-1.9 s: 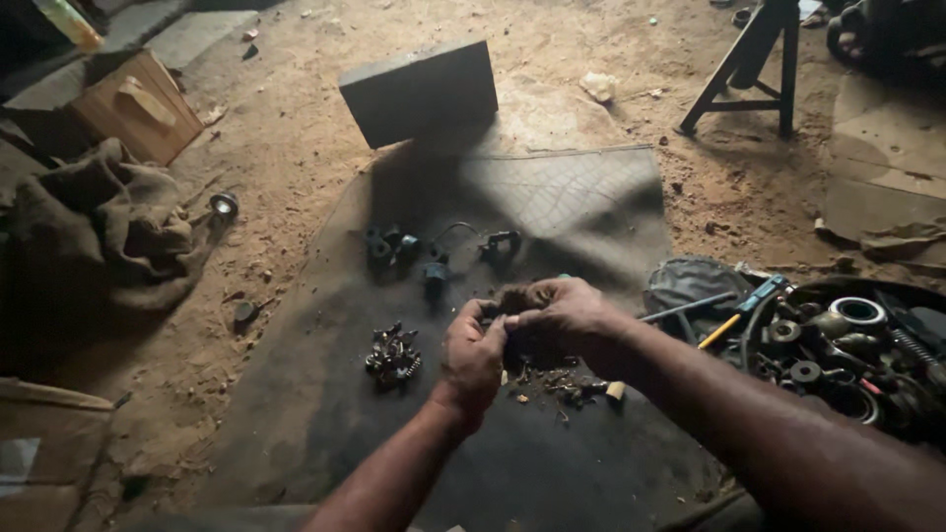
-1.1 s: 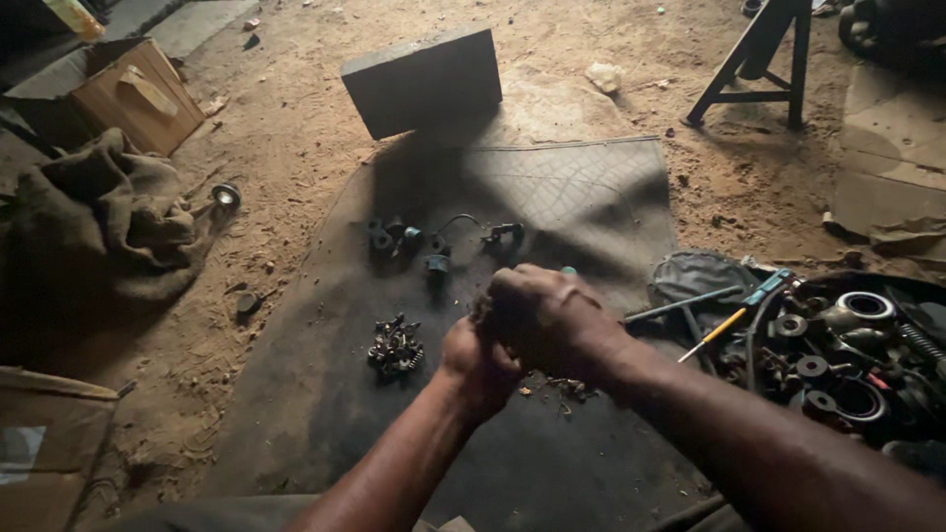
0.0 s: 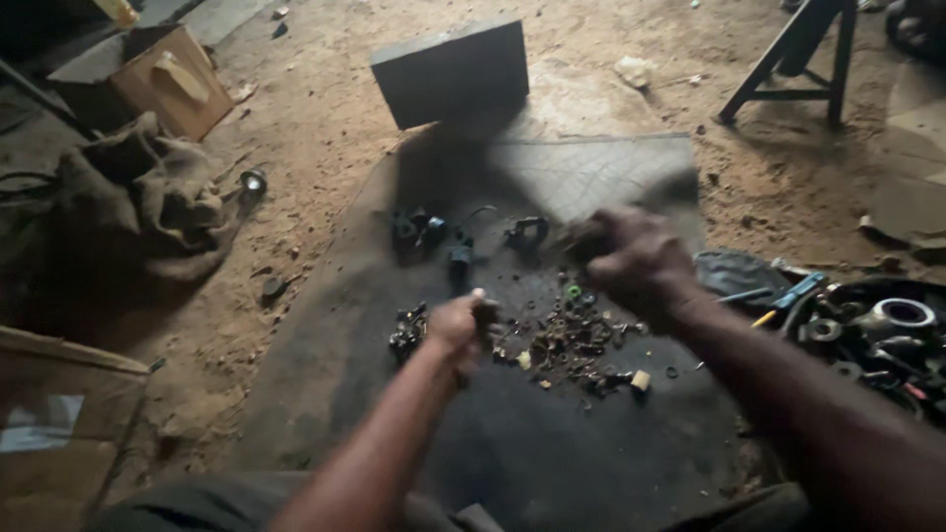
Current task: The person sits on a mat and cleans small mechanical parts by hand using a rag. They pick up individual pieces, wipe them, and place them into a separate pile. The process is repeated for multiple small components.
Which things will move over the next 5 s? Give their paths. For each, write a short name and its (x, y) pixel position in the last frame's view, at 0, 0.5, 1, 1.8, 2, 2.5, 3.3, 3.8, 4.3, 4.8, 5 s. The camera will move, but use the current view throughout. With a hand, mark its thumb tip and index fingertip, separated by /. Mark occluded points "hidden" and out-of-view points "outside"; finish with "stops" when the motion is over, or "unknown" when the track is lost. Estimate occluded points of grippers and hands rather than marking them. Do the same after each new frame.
dark greasy rag: (585, 244) (647, 205) (709, 161) (678, 179) (631, 216) (587, 264) (540, 317) (535, 292) (552, 278) (512, 321) (537, 275)
small metal fastener: (489, 312) (436, 309) hidden hidden hidden hidden hidden hidden hidden hidden hidden
round metal washer: hidden hidden hidden (585, 288) (557, 296) (537, 292) (524, 319) (515, 337) (524, 341) hidden hidden
left hand: (481, 286)/(501, 306) (430, 296)/(423, 299) (564, 290)/(562, 285) (598, 303)/(595, 290) (555, 297)/(560, 281) (526, 296)/(528, 283) (496, 263)/(546, 291) (470, 255)/(555, 273) (465, 254)/(557, 270) (452, 250)/(528, 261) (500, 252)/(540, 251)
right hand: (584, 259)/(584, 242) (641, 223)/(653, 207) (686, 156)/(699, 158) (664, 192)/(676, 186) (637, 237)/(621, 219) (575, 275)/(580, 268) (533, 328)/(531, 309) (527, 320)/(520, 302) (530, 306)/(542, 280) (512, 332)/(506, 321) (544, 287)/(543, 265)

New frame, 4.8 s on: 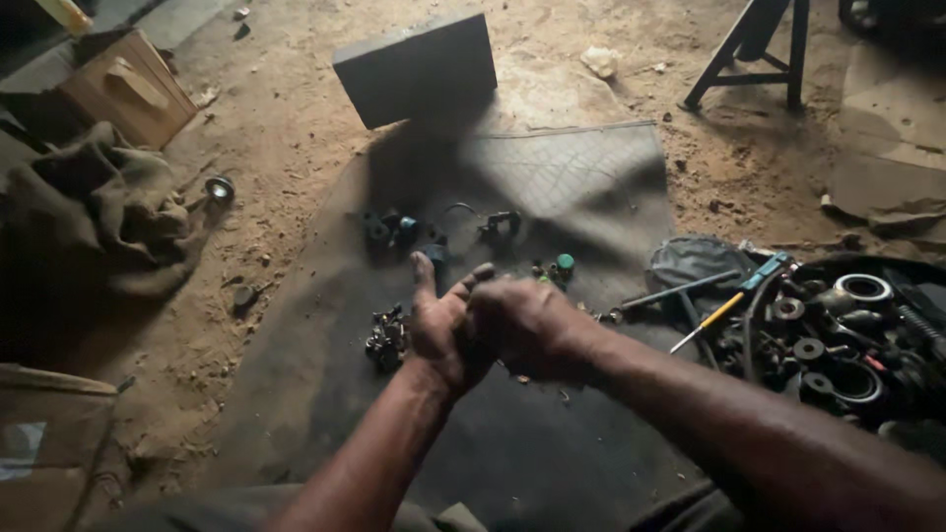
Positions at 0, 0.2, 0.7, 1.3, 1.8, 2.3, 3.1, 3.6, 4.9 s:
dark greasy rag: (477, 325) (501, 276) (608, 205) (612, 182) (611, 183) (521, 284) (554, 273) (520, 294) (593, 221)
long thin metal bolt: hidden hidden hidden hidden hidden hidden (499, 276) (505, 288) (388, 281)
left hand: (415, 255)/(493, 262) (464, 254)/(505, 251) (404, 311)/(406, 299) (530, 299)/(537, 287) (530, 309)/(520, 300) (516, 287)/(524, 286) (485, 271)/(490, 276) (515, 282)/(525, 276) (400, 285)/(393, 272)
right hand: (478, 336)/(472, 325) (508, 288)/(507, 266) (608, 218)/(606, 200) (588, 180)/(612, 190) (613, 206)/(613, 193) (529, 297)/(514, 274) (550, 289)/(555, 276) (523, 300)/(531, 294) (588, 239)/(584, 226)

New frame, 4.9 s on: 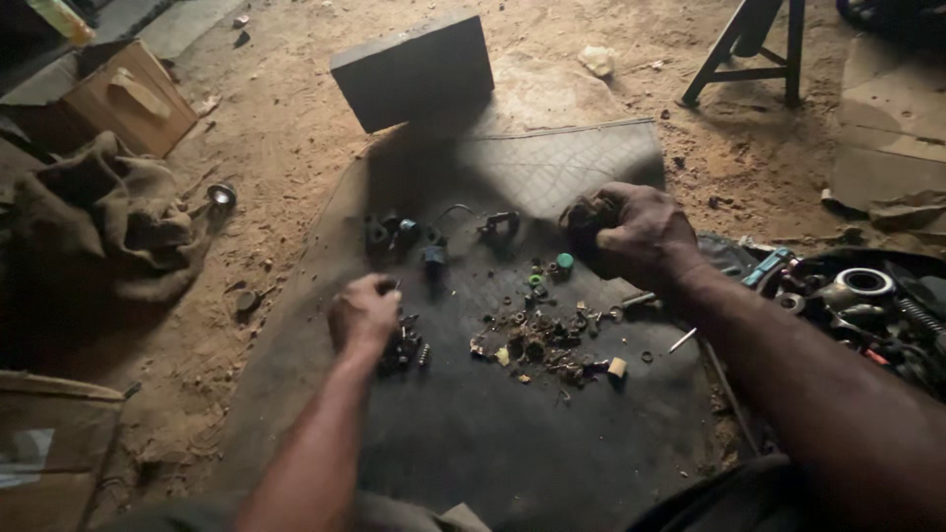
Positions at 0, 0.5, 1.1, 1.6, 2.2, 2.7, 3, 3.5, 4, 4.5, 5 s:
dark greasy rag: (590, 223) (566, 232) (560, 224) (566, 228) (565, 225) (568, 216) (570, 215) (570, 217) (570, 221) (523, 280) (532, 272)
left hand: (401, 291)/(393, 278) (455, 331)/(446, 314) (533, 345)/(536, 337) (547, 358)/(549, 351) (566, 354)/(572, 339) (553, 332)/(556, 325) (579, 350)/(588, 340) (588, 365)/(577, 340) (591, 365)/(591, 364) (504, 297)/(517, 283) (516, 294)/(533, 278)
right hand: (585, 241)/(581, 228) (555, 232)/(564, 235) (550, 227)/(568, 229) (562, 232)/(566, 224) (552, 230)/(562, 222) (562, 227)/(568, 218) (571, 223)/(573, 217) (573, 229)/(579, 217) (561, 227)/(576, 224) (535, 287)/(519, 267) (540, 285)/(525, 265)

